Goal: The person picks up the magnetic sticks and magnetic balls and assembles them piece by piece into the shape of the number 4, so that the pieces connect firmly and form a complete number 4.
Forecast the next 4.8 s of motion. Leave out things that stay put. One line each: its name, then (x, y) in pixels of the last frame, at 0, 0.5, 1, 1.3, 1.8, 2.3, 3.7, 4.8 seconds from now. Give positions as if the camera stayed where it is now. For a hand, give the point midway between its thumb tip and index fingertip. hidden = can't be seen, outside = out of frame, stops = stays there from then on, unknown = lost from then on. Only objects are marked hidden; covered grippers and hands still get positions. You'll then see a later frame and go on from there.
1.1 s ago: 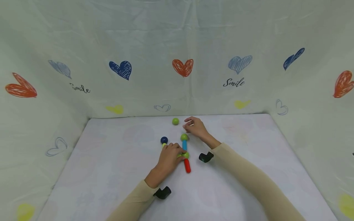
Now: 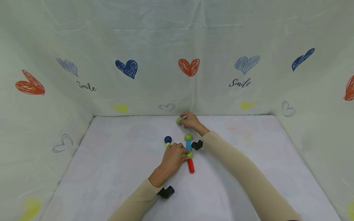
green magnetic ball: (179, 122) (180, 122) (193, 124) (200, 129) (204, 142) (203, 155) (196, 177) (192, 178)
right hand: (178, 120) (178, 120) (191, 123) (198, 129) (203, 142) (201, 155) (194, 179) (191, 178)

